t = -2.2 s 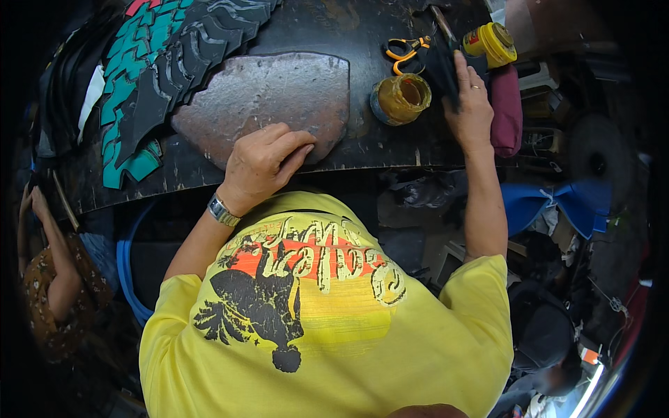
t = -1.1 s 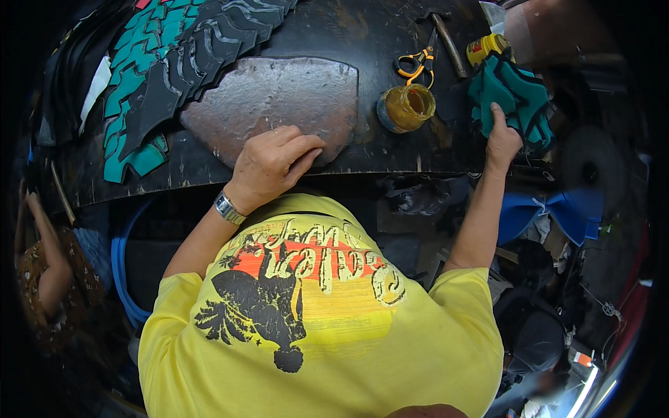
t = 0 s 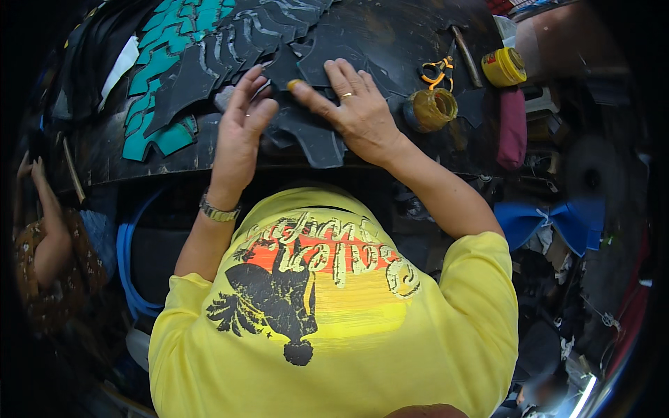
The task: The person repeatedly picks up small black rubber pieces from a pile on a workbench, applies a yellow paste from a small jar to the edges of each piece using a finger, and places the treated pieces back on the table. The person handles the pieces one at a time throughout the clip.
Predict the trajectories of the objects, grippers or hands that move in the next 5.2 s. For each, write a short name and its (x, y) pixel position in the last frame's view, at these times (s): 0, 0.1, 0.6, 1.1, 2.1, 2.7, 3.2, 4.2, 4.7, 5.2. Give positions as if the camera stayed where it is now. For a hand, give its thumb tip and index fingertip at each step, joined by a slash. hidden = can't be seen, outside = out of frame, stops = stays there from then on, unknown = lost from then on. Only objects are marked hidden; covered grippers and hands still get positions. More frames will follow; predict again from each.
stack of black rubber pieces with teal backing: (319, 99) (321, 98) (328, 82) stops
black rubber piece: (473, 107) (473, 107) (473, 107) (472, 105) (366, 107) (360, 93) (375, 91) (369, 83) (366, 77) (371, 84)
left hand: (271, 102)/(258, 69) (302, 119)/(273, 69) (308, 92)/(277, 43) (305, 89)/(312, 61) (366, 103)/(370, 100) (365, 115)/(369, 106) (371, 107)/(378, 106) (367, 99)/(376, 110) (372, 92)/(387, 98) (354, 104)/(358, 109)
right hand: (333, 104)/(296, 83) (336, 108)/(302, 80) (364, 128)/(366, 75) (467, 111)/(498, 93) (504, 88)/(475, 81) (494, 88)/(483, 74) (455, 136)/(449, 104) (414, 144)/(410, 123) (398, 141)/(465, 96) (435, 125)/(450, 84)

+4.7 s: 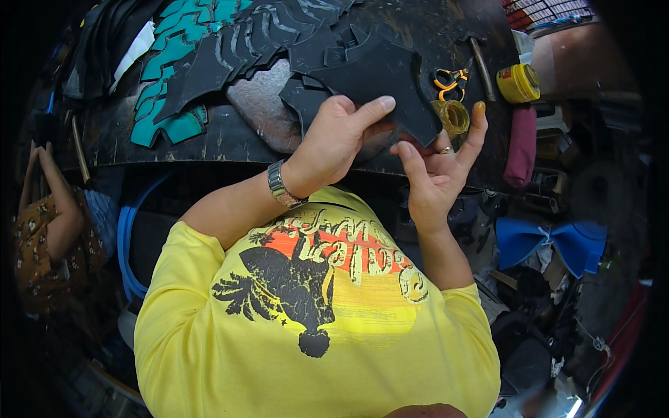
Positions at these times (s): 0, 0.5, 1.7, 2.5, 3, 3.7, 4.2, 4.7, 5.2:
black rubber piece: (382, 84) (386, 91) (411, 97) outside outside stops
black rubber piece: hidden hidden hidden (397, 63) (397, 63) (412, 72) (409, 73) (412, 72) (419, 143)
left hand: (386, 98)/(400, 105) (367, 109)/(370, 114) (376, 113)/(391, 117) (398, 9)/(395, 7) (402, 3)/outside (404, 76)/(422, 57) (402, 77)/(408, 52) (437, 61)/(441, 47) (429, 132)/(438, 120)
right hand: (408, 149)/(478, 110) (445, 137)/(464, 97) (423, 123)/(476, 92) (477, 136)/(502, 129) (473, 131)/(499, 124) (469, 130)/(462, 120) (466, 112)/(468, 107) (478, 170)/(475, 153) (472, 139)/(472, 114)

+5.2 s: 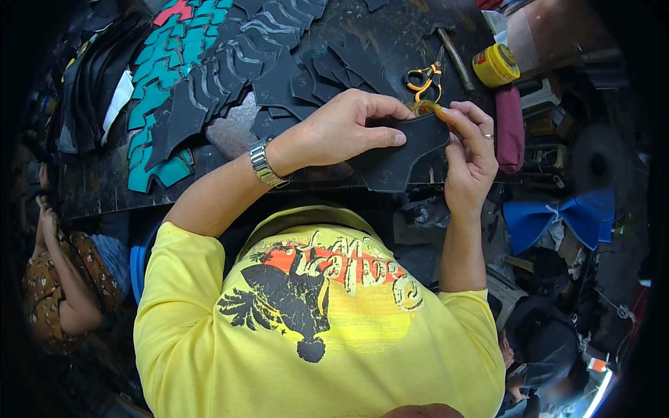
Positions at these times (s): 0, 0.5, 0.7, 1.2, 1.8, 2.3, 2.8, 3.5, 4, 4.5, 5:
black rubber piece: (395, 152) (396, 144) (400, 147) (396, 139) (372, 21) (378, 8) (398, 13) (415, 20) (435, 24) stops
black rubber piece: hidden hidden hidden hidden hidden hidden hidden hidden (365, 82) (379, 69) (362, 69)
hammer with wooden handle: (455, 55) (455, 55) (455, 55) (455, 55) (455, 55) (455, 55) (455, 55) (461, 39) (466, 94) (464, 96) (458, 99)
left hand: (401, 140)/(410, 124) (399, 128)/(407, 115) (404, 129)/(413, 113) (399, 114)/(408, 104) (371, 10)/(367, 1) outside (394, 2)/outside (404, 7)/(406, 5) (410, 25)/(405, 14) (377, 70)/(382, 36) (361, 70)/(361, 51)
right hand: (449, 136)/(442, 112) (453, 144)/(458, 125) (444, 140)/(447, 113) (425, 154)/(422, 135) (452, 143)/(490, 119) (451, 136)/(479, 118) (446, 134)/(473, 115) (461, 56)/(469, 30) (471, 126)/(480, 92) (426, 129)/(430, 118) (452, 114)/(458, 99)

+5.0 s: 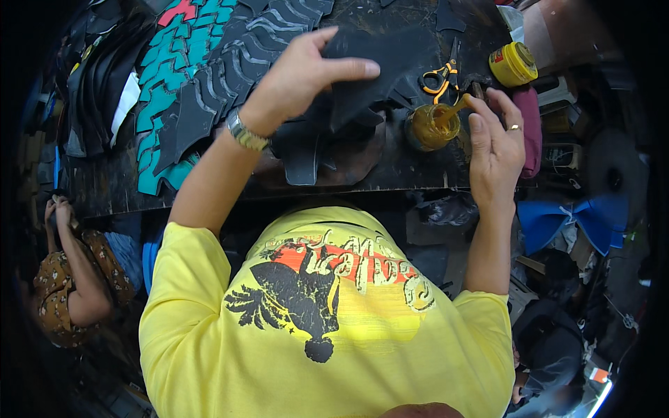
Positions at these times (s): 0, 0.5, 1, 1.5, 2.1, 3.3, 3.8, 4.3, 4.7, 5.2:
black rubber piece: (374, 68) (398, 143) (399, 153) (395, 158) (378, 128) (389, 141) (381, 125) (379, 119) (377, 113) (372, 110)
left hand: (373, 72)/(372, 50) (393, 151)/(395, 135) (380, 117)/(401, 127) (423, 225)/(416, 117) (379, 153)/(393, 148) (391, 153)/(407, 149) (382, 133)/(399, 140) (385, 131)/(401, 138) (379, 121)/(399, 130) (374, 118)/(398, 128)
right hand: (468, 119)/(474, 103) (475, 159)/(490, 126) (454, 147)/(491, 104) (448, 144)/(490, 104) (471, 158)/(465, 137) (426, 164)/(419, 145) (441, 189)/(443, 184) (442, 176)/(437, 160) (423, 188)/(407, 184) (424, 179)/(410, 167)

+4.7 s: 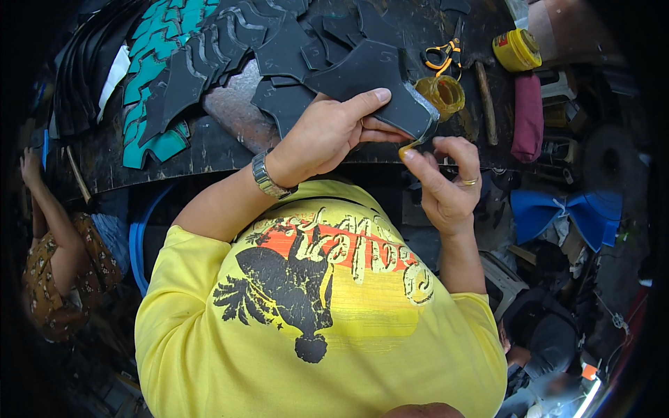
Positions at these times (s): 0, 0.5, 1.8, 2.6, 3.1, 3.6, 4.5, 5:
black rubber piece: (376, 84) (369, 81) (412, 28) outside outside stops
left hand: (381, 87)/(400, 99) (375, 84)/(399, 98) (378, 43)/(367, 51) outside outside outside (364, 33)/outside (380, 36)/outside
right hand: (423, 161)/(408, 155) (424, 152)/(412, 137) (450, 104)/(513, 80) (474, 111)/(505, 104) (472, 111)/(502, 103) (472, 113)/(501, 104) (499, 106)/(485, 90) (423, 100)/(439, 91)

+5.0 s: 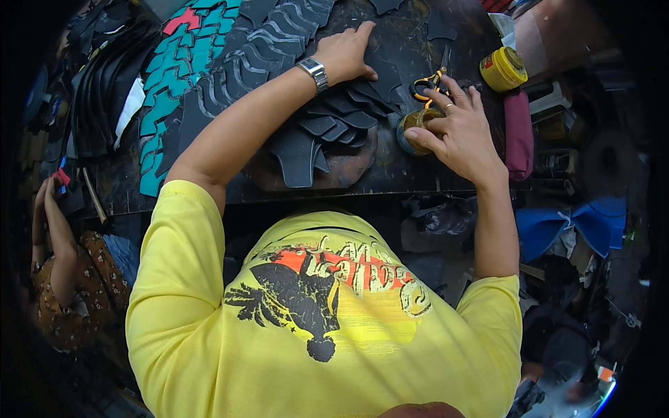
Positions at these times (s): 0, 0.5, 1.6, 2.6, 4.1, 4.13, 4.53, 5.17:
black rubber piece: (376, 65) (377, 74) (377, 192) (379, 187) (377, 146) (380, 146) (408, 121) (429, 22)
left hand: (373, 73)/(373, 19) (376, 63)/(370, 57) (393, 175)/(406, 152) (384, 157)/(398, 143) (369, 116)/(380, 102) (373, 119)/(383, 103) (386, 134)/(391, 136) (415, 20)/(411, 18)
right hand: (412, 132)/(428, 121) (448, 155)/(449, 133) (436, 149)/(426, 133) (433, 161)/(422, 139) (410, 203)/(480, 163) (406, 200)/(474, 154) (424, 158)/(480, 114) (467, 135)/(492, 122)

